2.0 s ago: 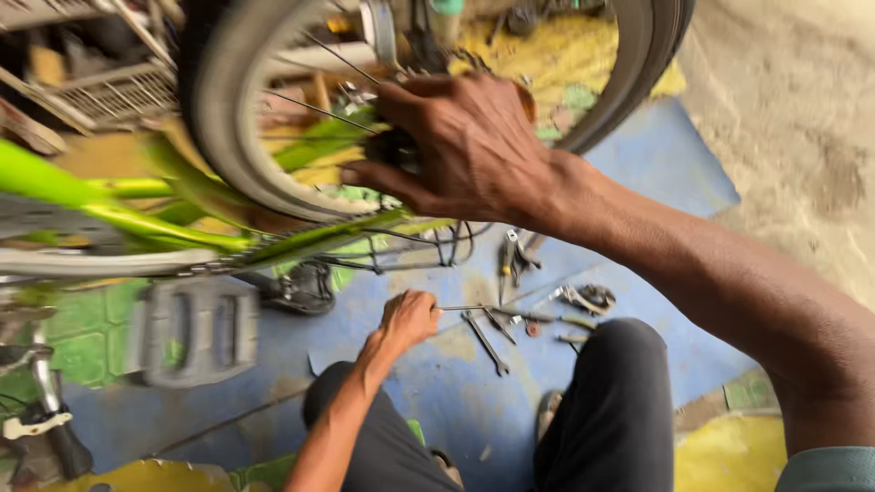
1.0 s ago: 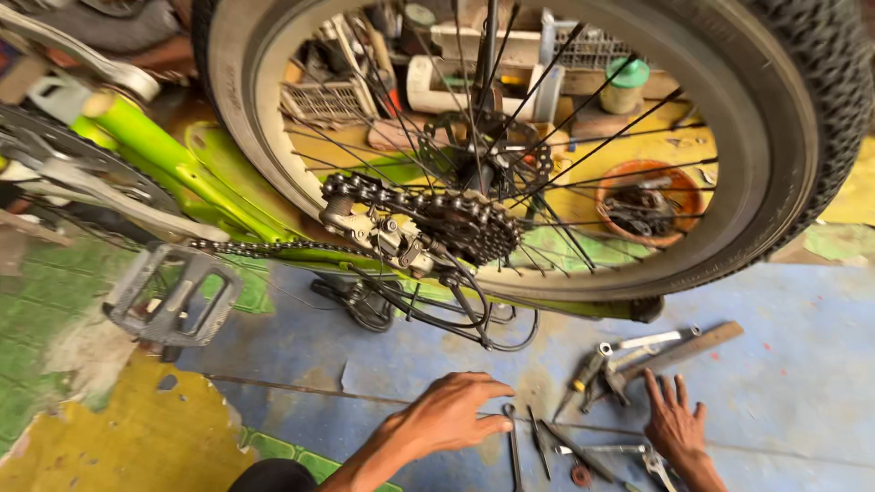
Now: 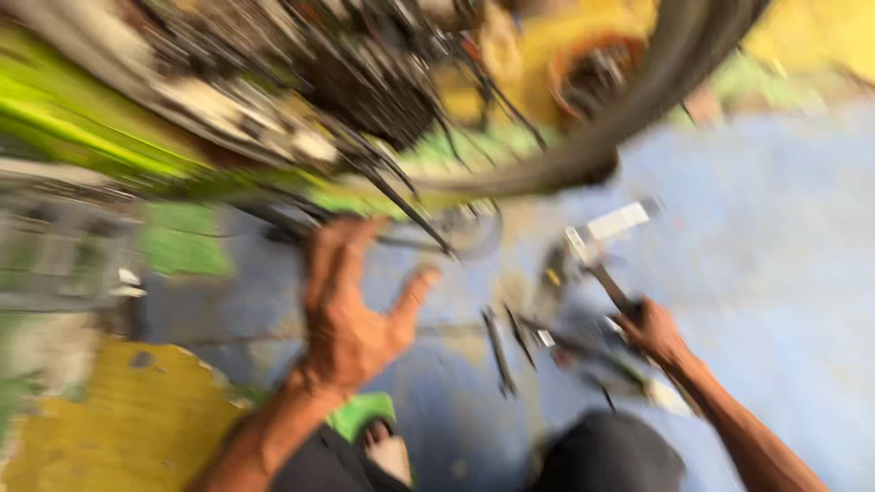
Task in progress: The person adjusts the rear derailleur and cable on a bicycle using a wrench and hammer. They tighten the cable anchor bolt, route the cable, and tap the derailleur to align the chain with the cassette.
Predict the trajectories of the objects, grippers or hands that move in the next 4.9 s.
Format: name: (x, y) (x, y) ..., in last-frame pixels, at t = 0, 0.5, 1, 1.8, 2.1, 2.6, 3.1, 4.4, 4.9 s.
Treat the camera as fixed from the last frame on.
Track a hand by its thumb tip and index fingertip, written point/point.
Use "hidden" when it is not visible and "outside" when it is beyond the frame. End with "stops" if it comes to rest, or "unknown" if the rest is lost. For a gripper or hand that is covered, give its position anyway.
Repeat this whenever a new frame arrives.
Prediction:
claw hammer: (636, 321) (603, 358) (642, 254) (526, 176) (578, 177) (705, 272) (719, 322) stops
silver rear derailleur: (246, 120) (246, 120) (246, 120) (281, 91) (292, 90) (337, 89) stops
left hand: (429, 273)/(383, 222) (441, 280)/(402, 228) (392, 209)/(311, 161) (398, 146)/(289, 105) (393, 153)/(278, 107) (325, 243)/(335, 283) (373, 175)/(289, 107) (355, 212)/(291, 156) (268, 271)/(214, 299)
right hand: (594, 307)/(620, 310) (574, 348)/(586, 330) (645, 263)/(632, 250) (522, 193)/(530, 144) (572, 198)/(568, 173) (700, 251)/(714, 259) (495, 181)/(505, 121) (583, 327)/(587, 321) (612, 304)/(602, 290)

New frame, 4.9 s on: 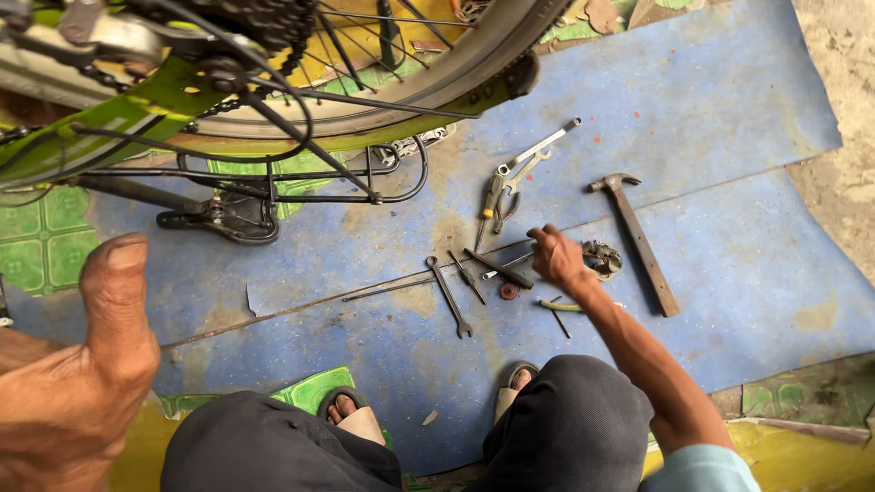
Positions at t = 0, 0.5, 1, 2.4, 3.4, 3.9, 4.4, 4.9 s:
curved silver wrench: (515, 262) (479, 176) (422, 40) outside hidden hidden (252, 151) (385, 63)
silver rear derailleur: (89, 30) (89, 30) outside outside outside outside outside outside
left hand: (120, 279)/(48, 328) (190, 175)/outside (209, 55)/outside (240, 15)/outside (255, 11)/outside (271, 19)/outside (237, 39)/outside (247, 43)/outside
right hand: (530, 240)/(518, 227) (524, 257)/(507, 232) (485, 96)/(466, 56) outside outside outside (319, 122)/(268, 91) (387, 67)/(332, 52)

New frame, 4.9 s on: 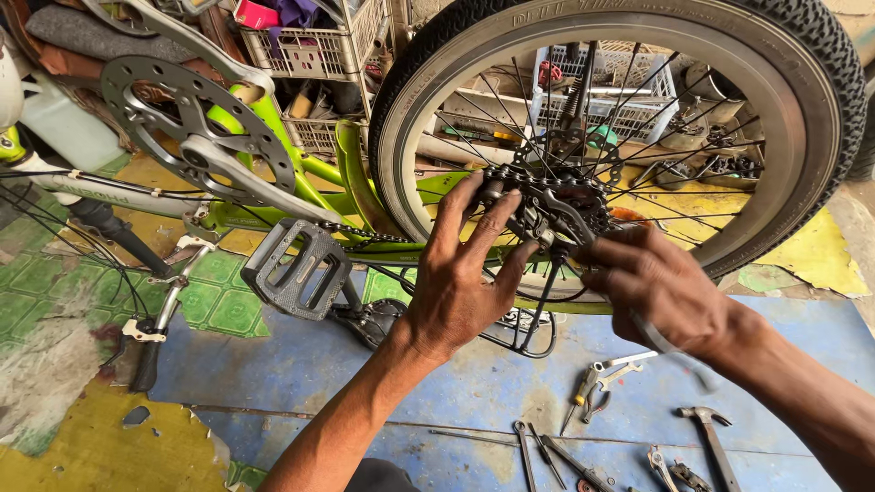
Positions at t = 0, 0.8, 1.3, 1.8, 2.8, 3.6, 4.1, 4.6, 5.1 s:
curved silver wrench: (618, 284) (483, 154) (534, 292) (589, 279) (681, 164) (526, 101) (600, 288) (542, 426) (498, 477)
left hand: (530, 248)/(514, 191) (529, 252)/(524, 241) (507, 228)/(507, 217) (507, 212)/(500, 204) (499, 206)/(495, 196) (512, 212)/(509, 201) (504, 214)/(503, 206) (494, 220)/(493, 210) (490, 216)/(486, 207)
right hand: (592, 280)/(576, 267) (510, 197)/(515, 168) (551, 295)/(530, 265) (598, 287)/(563, 268) (604, 196)/(613, 195) (522, 124)/(541, 129) (606, 310)/(562, 285) (552, 434)/(528, 417) (572, 236)/(571, 215)

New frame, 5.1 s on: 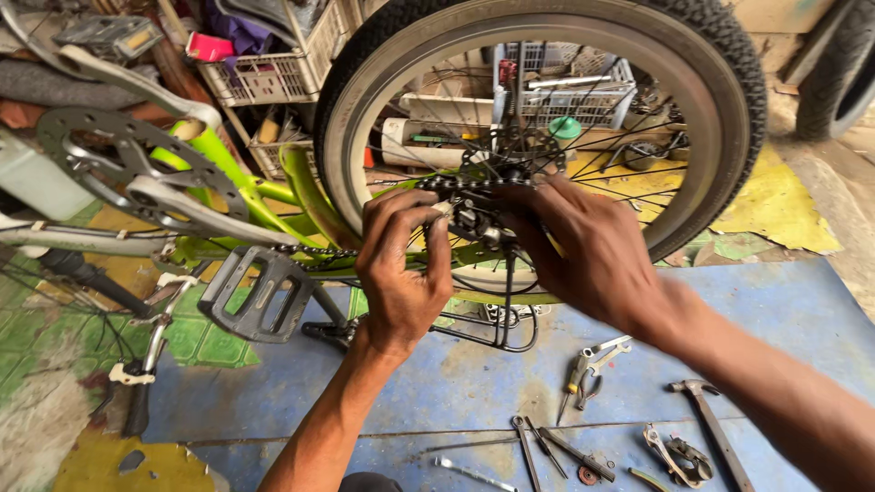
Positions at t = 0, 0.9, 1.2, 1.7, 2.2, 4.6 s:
left hand: (441, 221)/(434, 213) (434, 229)/(430, 214) (442, 223)/(440, 213) (448, 200)/(445, 193) (445, 194)/(444, 188) unknown
right hand: (523, 230)/(519, 210) (482, 221)/(454, 190) (552, 233)/(564, 226) (535, 238)/(541, 233) (490, 213)/(488, 198) (447, 234)/(448, 202)

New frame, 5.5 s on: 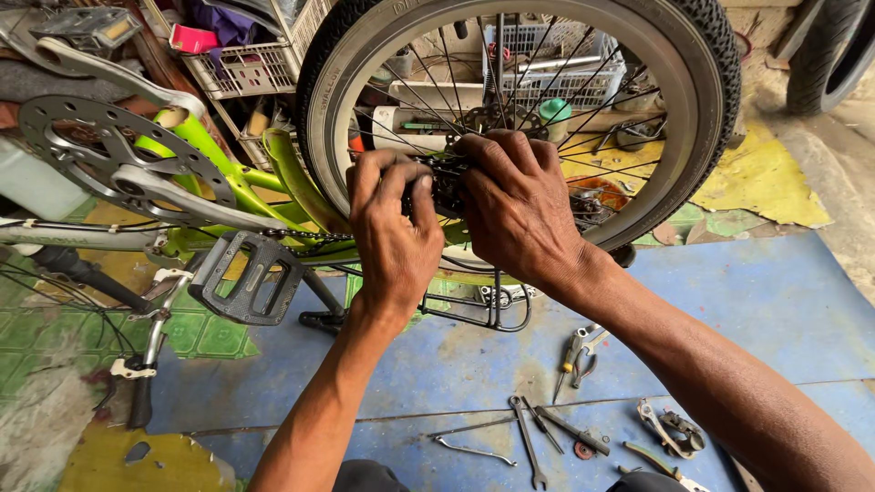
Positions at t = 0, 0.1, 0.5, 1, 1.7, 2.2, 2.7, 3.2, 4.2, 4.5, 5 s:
green and yellow handled combination pliers: (664, 471) (664, 471) (664, 471) (664, 471) (664, 471) (664, 471) (664, 471) (664, 471) (708, 488) (756, 437) (701, 340)
black shift cable with housing: (497, 258) (497, 258) (497, 258) (524, 248) (538, 257) (538, 287) (584, 327) (583, 330) (662, 281) (658, 276) (652, 286)
silver rear derailleur: (444, 189) (445, 192) (452, 206) stops
left hand: (425, 182)/(423, 175) (425, 178)/(424, 172) (429, 184)/(429, 179) (422, 191)/(423, 184) (431, 214)/(428, 194) (430, 194)/(428, 165) (589, 314)/(587, 294) (557, 358)/(592, 344) (627, 295)/(624, 291) (633, 293)/(635, 283) (632, 300)/(628, 296)
right hand: (461, 198)/(459, 177) (461, 198)/(461, 179) (489, 215)/(492, 165) (517, 237)/(522, 226) (527, 260)/(527, 260) (549, 292)/(540, 286) (553, 348)/(543, 335) (606, 341)/(582, 297) (666, 486)/(701, 468) (712, 454)/(738, 429) (669, 373)/(677, 333)

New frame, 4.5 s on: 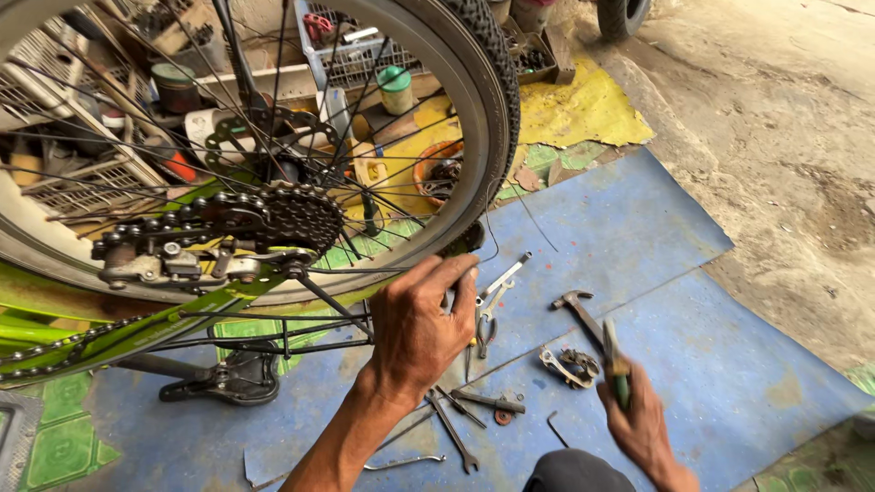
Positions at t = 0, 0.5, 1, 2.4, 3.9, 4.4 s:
green and yellow handled combination pliers: (617, 366) (533, 314) (516, 308) (557, 309) (511, 330) (524, 293)
black shift cable with housing: (462, 271) (472, 271) (482, 272) (476, 281) (465, 298) (479, 265)
left hand: (471, 274)/(472, 262) (479, 276)/(474, 273) (479, 277)/(474, 278) (485, 287)/(483, 274) (444, 308)/(456, 307) (485, 290)/(484, 273)
right hand: (596, 380)/(611, 350) (535, 332)/(533, 291) (524, 326)/(527, 278) (546, 322)/(538, 278) (481, 325)/(469, 290) (499, 293)/(500, 259)

